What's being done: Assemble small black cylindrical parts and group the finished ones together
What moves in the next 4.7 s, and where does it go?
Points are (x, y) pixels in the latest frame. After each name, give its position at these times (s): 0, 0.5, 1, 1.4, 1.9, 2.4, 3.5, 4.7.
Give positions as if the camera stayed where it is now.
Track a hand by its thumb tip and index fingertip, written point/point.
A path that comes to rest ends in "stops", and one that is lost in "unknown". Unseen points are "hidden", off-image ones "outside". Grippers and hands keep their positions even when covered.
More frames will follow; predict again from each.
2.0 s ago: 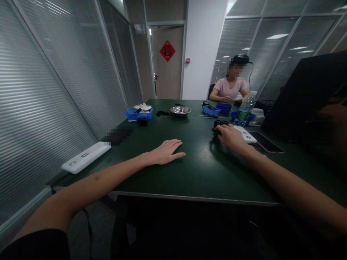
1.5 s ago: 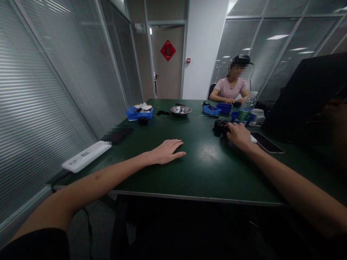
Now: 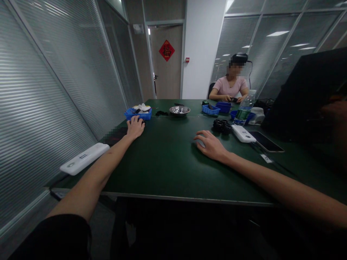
black cylindrical body part: (158, 128) (165, 131) (181, 150) stops
left hand: (144, 123)/(143, 122) (166, 132)/(166, 132) (188, 158)/(186, 146) (187, 157)/(187, 151) (187, 155)/(188, 150) stops
right hand: (197, 144)/(194, 140) (196, 145)/(192, 142) (189, 153)/(187, 149) (191, 153)/(188, 152) (192, 151)/(190, 153) (192, 150)/(189, 153) (192, 153)/(189, 153) (192, 154)/(189, 147)

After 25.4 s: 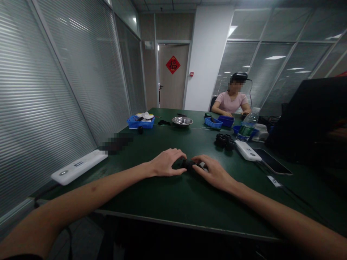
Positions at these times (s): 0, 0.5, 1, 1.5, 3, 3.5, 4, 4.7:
black cylindrical body part: (181, 164) (183, 164) (182, 163) (182, 161) (178, 157) (187, 164) (186, 166) (178, 150)
black ring-shaped cap: (192, 165) (191, 165) (192, 164) (196, 163) (195, 163) (200, 164) (200, 165) (198, 155)
left hand: (186, 171)/(186, 161) (187, 168)/(186, 163) (184, 169)/(187, 161) (180, 165)/(182, 151) (180, 162)/(182, 155) (182, 172)/(185, 158) (182, 175)/(182, 162) (179, 155)/(178, 148)
right hand: (194, 167)/(192, 163) (195, 170)/(190, 163) (194, 169)/(190, 162) (193, 171)/(193, 154) (195, 167)/(193, 160) (200, 172)/(196, 157) (199, 173)/(195, 156) (198, 160)/(198, 154)

